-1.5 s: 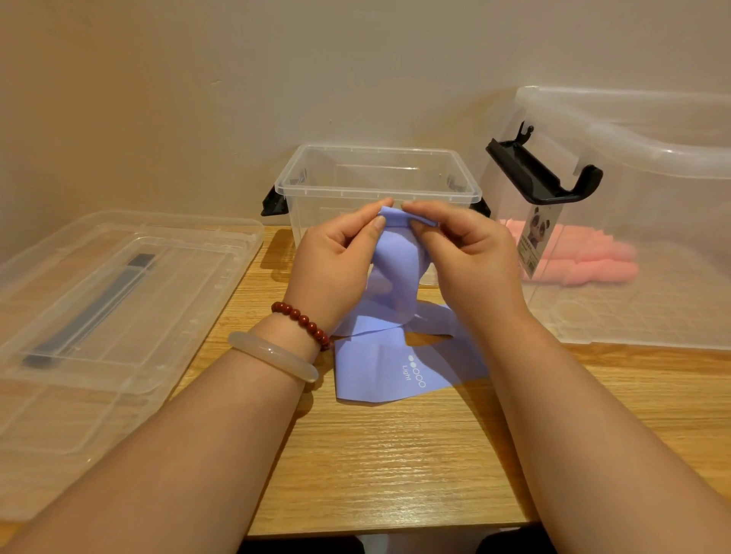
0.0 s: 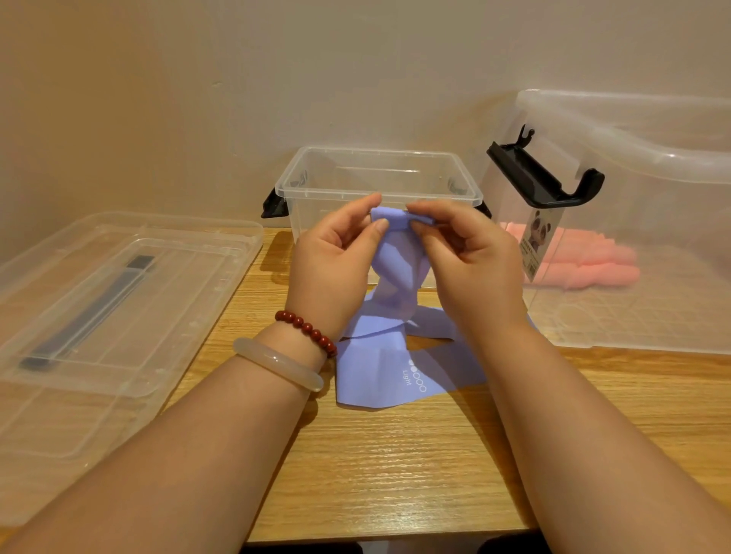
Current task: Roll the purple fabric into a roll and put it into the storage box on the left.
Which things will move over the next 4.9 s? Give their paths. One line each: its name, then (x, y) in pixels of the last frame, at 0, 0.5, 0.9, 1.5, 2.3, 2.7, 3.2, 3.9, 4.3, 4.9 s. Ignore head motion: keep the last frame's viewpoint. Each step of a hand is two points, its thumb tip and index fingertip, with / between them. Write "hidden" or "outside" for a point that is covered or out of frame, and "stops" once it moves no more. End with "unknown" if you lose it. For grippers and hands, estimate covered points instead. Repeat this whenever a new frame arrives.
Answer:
purple fabric band: (399, 263) (397, 261) (396, 262) (395, 265) (395, 262) (394, 262) (412, 248) (431, 168) (426, 184) (400, 194)
left hand: (379, 223)/(380, 191) (388, 221)/(382, 189) (384, 216)/(378, 191) (388, 219)/(391, 204) (379, 219)/(389, 196) (373, 217)/(384, 192) (391, 220)/(403, 205) (420, 99)/(422, 72) (414, 99)/(426, 88) (407, 89)/(410, 129)
right hand: (423, 223)/(412, 201) (421, 224)/(409, 202) (418, 222)/(411, 203) (426, 229)/(415, 217) (424, 224)/(415, 206) (409, 226)/(408, 201) (441, 197)/(438, 181) (438, 85)/(437, 59) (426, 51)/(439, 34) (417, 98)/(428, 95)

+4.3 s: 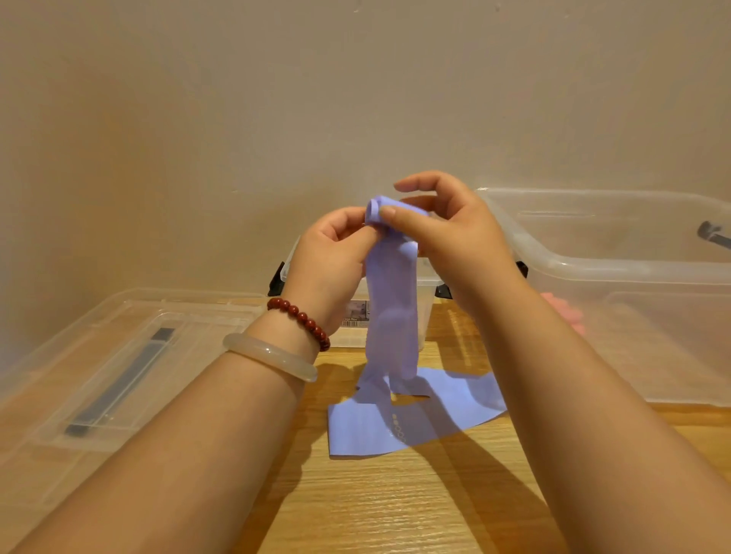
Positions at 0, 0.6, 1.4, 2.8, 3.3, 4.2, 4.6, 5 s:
purple fabric band: (392, 283) (373, 291) (367, 306) stops
left hand: (381, 225)/(389, 217) (374, 222)/(379, 244) (366, 235)/(370, 224) (352, 232)/(360, 223) (357, 239)/(364, 230) (361, 245)/(371, 236) (355, 250)/(374, 234) (366, 248)/(376, 236)
right hand: (385, 202)/(393, 191) (382, 229)/(388, 226) (382, 208)/(389, 244) (389, 229)/(379, 223) (385, 239)/(378, 224) (391, 243)/(378, 233) (395, 239)/(388, 230) (396, 243)/(388, 235)

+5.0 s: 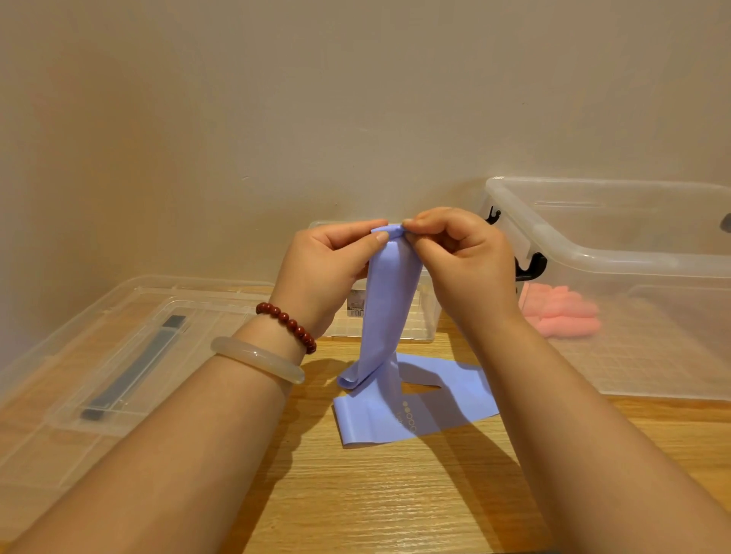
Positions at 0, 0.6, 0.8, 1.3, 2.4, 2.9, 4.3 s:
left hand: (382, 236)/(393, 224) (375, 239)/(384, 222) (372, 243)/(376, 220) (377, 247)/(382, 234) (374, 254)/(380, 239) (370, 255)/(373, 239) (371, 256)/(374, 240)
right hand: (413, 232)/(406, 224) (405, 238)/(396, 228) (396, 243)/(397, 226) (402, 246)/(394, 234) (395, 255)/(388, 243) (395, 257)/(389, 242) (395, 252)/(394, 239)

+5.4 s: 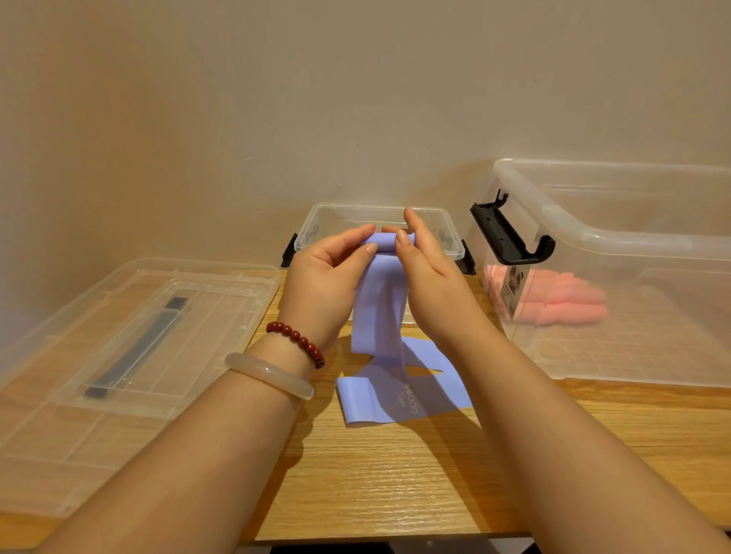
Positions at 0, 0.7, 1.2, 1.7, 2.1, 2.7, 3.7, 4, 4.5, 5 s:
purple fabric band: (382, 289) (388, 289) (393, 287) (389, 291) (389, 297) (387, 288) (384, 303) (385, 307) (389, 315) (382, 321)
left hand: (371, 246)/(376, 222) (369, 251)/(374, 225) (382, 255)/(390, 235) (378, 247)/(379, 230) (378, 246)/(382, 226) (374, 246)/(372, 225) (371, 268)/(379, 252) (368, 273)/(372, 244) (378, 284)/(372, 247) (367, 296)/(374, 285)
right hand: (401, 231)/(408, 200) (398, 250)/(384, 240) (400, 242)/(402, 213) (394, 253)/(396, 218) (390, 252)/(380, 238) (389, 255)/(385, 243) (391, 270)/(388, 258) (389, 267)/(386, 255) (395, 269)/(391, 271) (383, 294)/(385, 284)

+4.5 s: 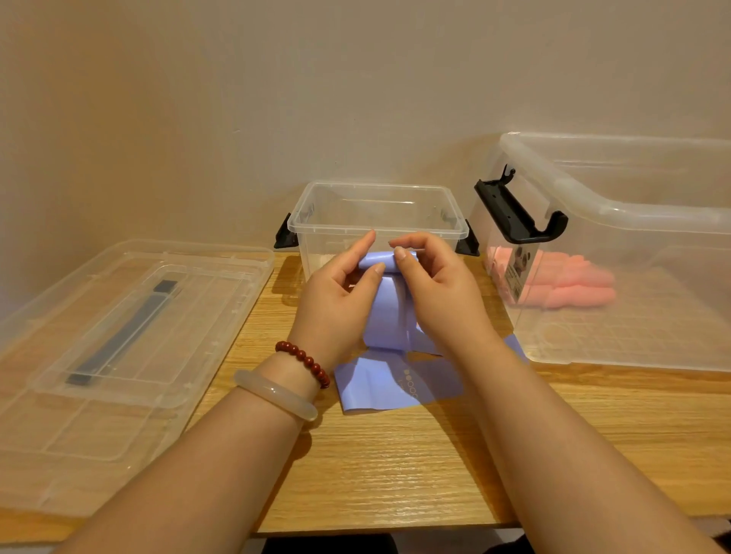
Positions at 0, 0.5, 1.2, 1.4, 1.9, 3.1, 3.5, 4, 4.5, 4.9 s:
purple fabric band: (388, 297) (381, 303) (383, 308) (385, 308) (374, 312) (382, 319) stops
left hand: (377, 264)/(370, 224) (365, 278)/(373, 266) (382, 287)/(388, 276) (387, 282)/(383, 261) (373, 268)/(382, 276) (377, 272)/(387, 299) (372, 274)/(382, 281) (370, 276)/(380, 272) (375, 282)/(382, 266) (368, 283)/(374, 257)
right hand: (395, 248)/(390, 250) (382, 275)/(385, 264) (388, 269)/(387, 257) (397, 262)/(389, 269) (384, 275)/(385, 256) (390, 271)/(381, 254) (388, 273)/(381, 254) (388, 279)/(380, 263) (395, 279)/(389, 270) (392, 280)/(388, 266)

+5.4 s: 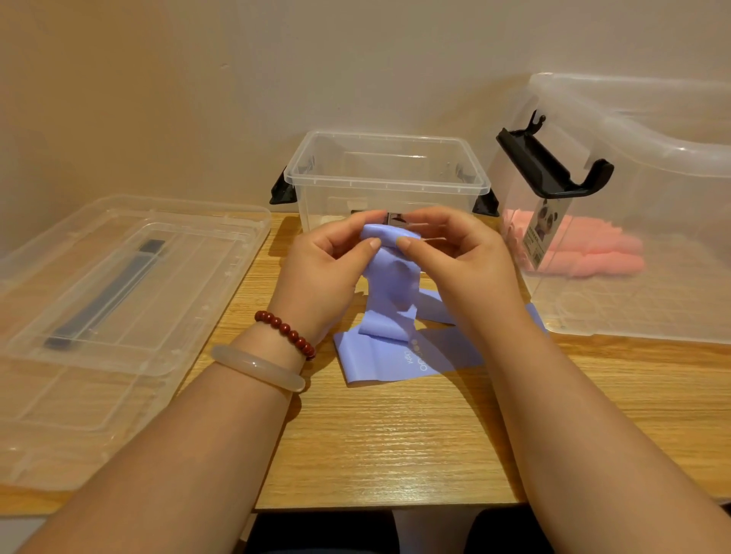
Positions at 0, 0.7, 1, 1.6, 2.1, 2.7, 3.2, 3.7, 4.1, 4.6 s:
left hand: (373, 241)/(384, 207) (386, 242)/(384, 218) (377, 244)/(383, 210) (386, 252)/(380, 210) (387, 252)/(382, 213) (376, 253)/(390, 228) (380, 246)/(385, 224) (369, 259)/(397, 242) (378, 251)/(392, 237) (386, 255)/(391, 236)
right hand: (400, 240)/(403, 222) (410, 242)/(403, 230) (402, 242)/(402, 228) (412, 246)/(413, 236) (402, 248)/(402, 236) (406, 243)/(407, 233) (397, 246)/(403, 233) (403, 256)/(412, 247) (396, 254)/(402, 240) (402, 258)/(401, 249)

